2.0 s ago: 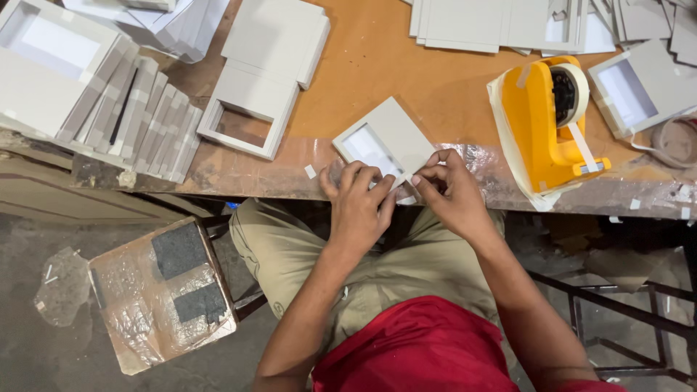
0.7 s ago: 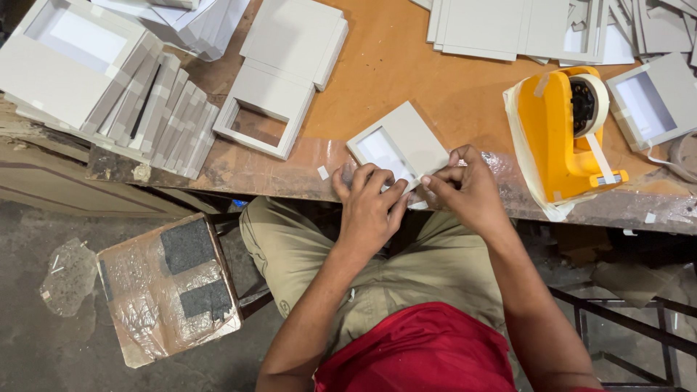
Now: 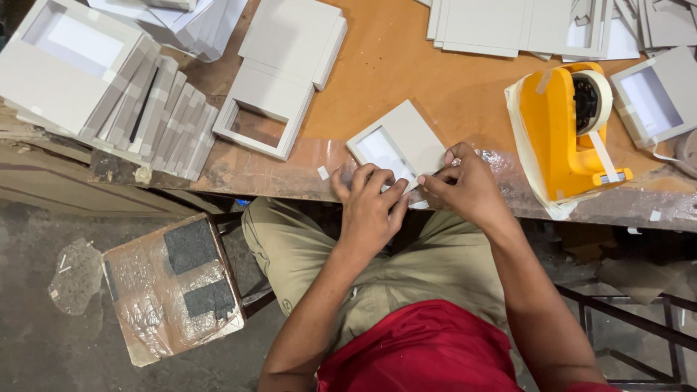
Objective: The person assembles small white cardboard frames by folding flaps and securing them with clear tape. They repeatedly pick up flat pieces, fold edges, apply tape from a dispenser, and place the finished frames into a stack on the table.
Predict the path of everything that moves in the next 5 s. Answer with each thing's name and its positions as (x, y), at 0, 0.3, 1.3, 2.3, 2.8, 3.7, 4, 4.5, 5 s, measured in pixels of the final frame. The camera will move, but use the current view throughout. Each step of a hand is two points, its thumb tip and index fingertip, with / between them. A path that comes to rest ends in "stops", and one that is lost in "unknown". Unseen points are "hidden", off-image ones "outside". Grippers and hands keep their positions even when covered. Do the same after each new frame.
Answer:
small cardboard window box: (397, 148) (402, 147) (402, 144) (414, 146) (419, 145) (418, 146) (415, 149) (403, 168) (412, 202)
left hand: (407, 197)/(404, 185) (419, 190)/(415, 179) (419, 183)/(417, 174) (428, 186)/(424, 178) (421, 183)/(409, 119) (423, 187)/(406, 118) (421, 182)/(401, 116) (410, 210)/(383, 139) (400, 249)/(398, 163)
right hand: (422, 178)/(446, 166) (427, 181)/(449, 169) (431, 180)/(453, 171) (433, 176)/(456, 176) (431, 176)/(454, 178) (431, 179)/(454, 179) (429, 177)/(452, 170) (422, 206)/(435, 195) (485, 168)/(448, 157)

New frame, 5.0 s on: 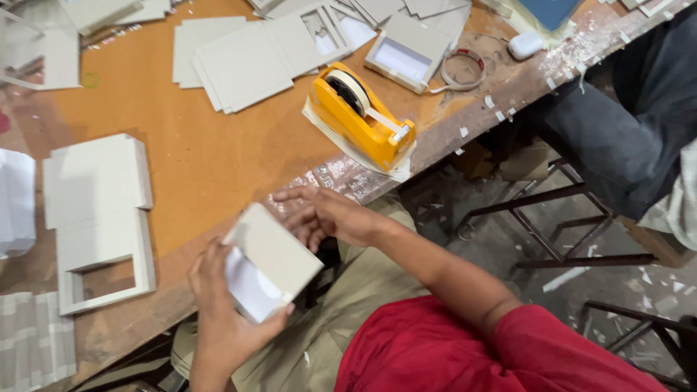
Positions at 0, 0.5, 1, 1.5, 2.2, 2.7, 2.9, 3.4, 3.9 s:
small cardboard window box: (267, 262) (243, 214) (232, 212) (230, 211) (230, 210) (230, 211) (230, 213) (222, 212) (225, 210)
short strip of tape: hidden hidden hidden hidden (383, 114) (405, 139) (431, 173) (272, 228) (261, 225)
left hand: (287, 308)/(226, 243) (207, 255)/(177, 233) (206, 219)/(179, 197) (263, 247)/(191, 194) (259, 247)/(202, 197) (258, 246)/(207, 200) (257, 246)/(203, 199) (253, 247)/(192, 200) (252, 251)/(193, 202)
right hand: (307, 195)/(280, 201) (299, 215)/(292, 198) (297, 242)/(299, 229) (386, 119)/(394, 115) (399, 120)/(401, 109) (415, 144)/(433, 130) (434, 166)/(444, 162) (274, 225)/(283, 208) (266, 222)/(276, 207)

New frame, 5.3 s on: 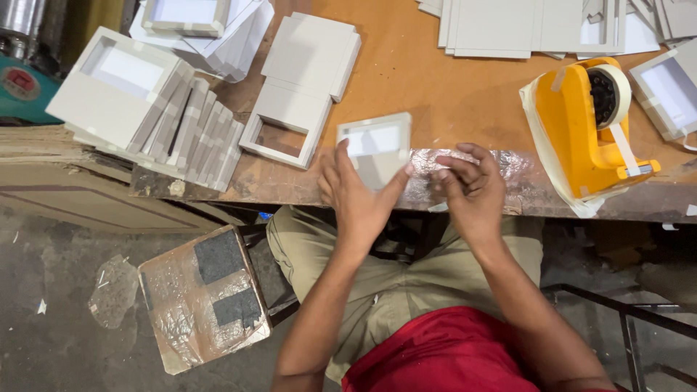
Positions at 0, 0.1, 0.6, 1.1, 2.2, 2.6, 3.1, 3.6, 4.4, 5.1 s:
small cardboard window box: (376, 150) (381, 154) (400, 157) (398, 155) (399, 153) (399, 153) (401, 153) (400, 153) (396, 168) (389, 164)
short strip of tape: hidden hidden (621, 141) (634, 144) (479, 220) (430, 177) (426, 174) (423, 174) hidden hidden
left hand: (409, 175)/(346, 137) (414, 183)/(349, 149) (421, 199)/(372, 143) (420, 199)/(379, 149) (415, 198)/(382, 147) (411, 200)/(379, 148) (410, 203)/(380, 148) (410, 203)/(378, 145) (405, 210)/(349, 143) (413, 203)/(334, 149)
right hand: (443, 174)/(460, 146) (459, 172)/(475, 148) (622, 155)/(633, 157) (647, 154)/(661, 148) (481, 224)/(479, 220) (433, 177)/(447, 145) (431, 172)/(445, 143) (427, 172)/(443, 152) (426, 189)/(442, 160) (479, 175)/(510, 159)

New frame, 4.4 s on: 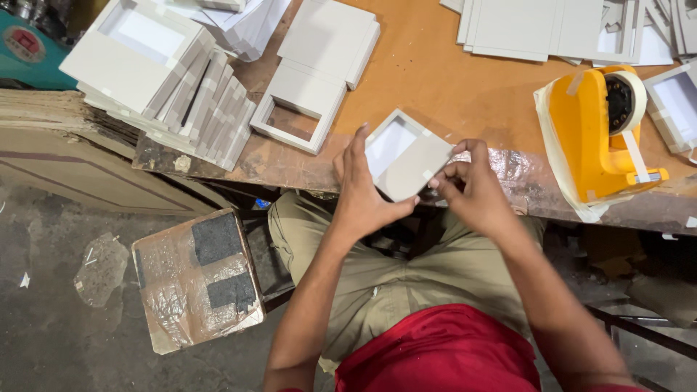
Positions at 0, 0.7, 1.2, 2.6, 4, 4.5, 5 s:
small cardboard window box: (406, 156) (401, 150) (401, 156) (132, 41) stops
flat cardboard blank with window: (315, 74) (315, 74) (315, 74) (326, 76) (390, 125) (436, 158) (421, 156)
left hand: (412, 199)/(362, 125) (423, 191)/(346, 130) (398, 197)/(395, 184) (327, 71)/(316, 49) (428, 151)/(404, 55) (423, 161)/(437, 142) (424, 122)/(416, 104)
right hand: (435, 179)/(453, 151) (489, 169)/(521, 154) (504, 185)/(537, 171) (508, 178)/(539, 171) (502, 175)/(519, 169) (533, 153)/(546, 124) (507, 160)/(511, 145)

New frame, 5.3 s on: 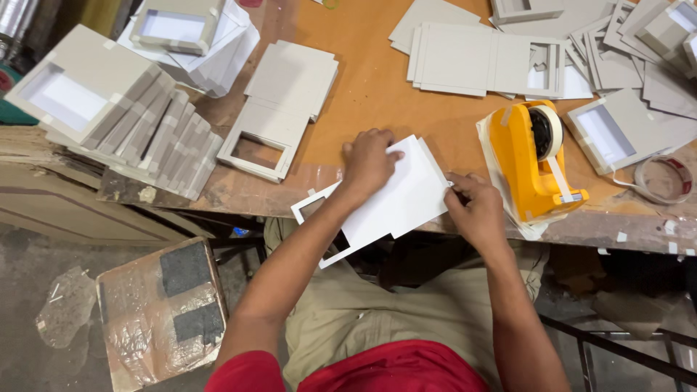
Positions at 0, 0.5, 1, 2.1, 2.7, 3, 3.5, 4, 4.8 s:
flat cardboard blank with window: (376, 201) (371, 200) (371, 198) (430, 209) stops
right hand: (448, 192)/(447, 175) (434, 183)/(432, 169) (434, 188)/(437, 160) (427, 158)/(429, 147) (518, 172)/(535, 161) (563, 190)/(572, 189) (575, 218)/(600, 217) (565, 192)/(573, 185) (592, 219)/(641, 194)

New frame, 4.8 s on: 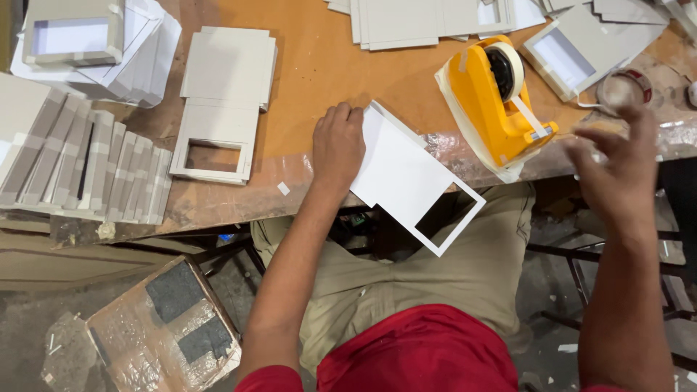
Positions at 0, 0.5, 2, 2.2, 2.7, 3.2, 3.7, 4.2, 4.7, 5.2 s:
flat cardboard blank with window: (409, 179) (408, 178) (408, 179) (409, 179) (408, 179) (410, 179) (411, 178) (397, 202) (397, 191) (384, 151)
bunch of tape strips: hidden (588, 70) (590, 101) (593, 108) (597, 113) (646, 139) (573, 118) (476, 110) (455, 125) (485, 100)
left hand: (356, 123)/(359, 114) (356, 123)/(356, 117) (357, 124)/(357, 119) (357, 123)/(357, 118) (357, 122)/(357, 117) (360, 122)/(360, 115) (389, 139)/(394, 126) (394, 148)/(401, 135) (385, 136)/(395, 117) (392, 139)/(400, 133)
right hand: (570, 145)/(614, 108) (550, 127)/(604, 72) (544, 139)/(606, 99) (546, 141)/(610, 105) (553, 149)/(605, 106) (606, 156)/(663, 127) (532, 170)/(598, 125) (443, 152)/(495, 105) (413, 147)/(486, 109) (451, 136)/(521, 94)

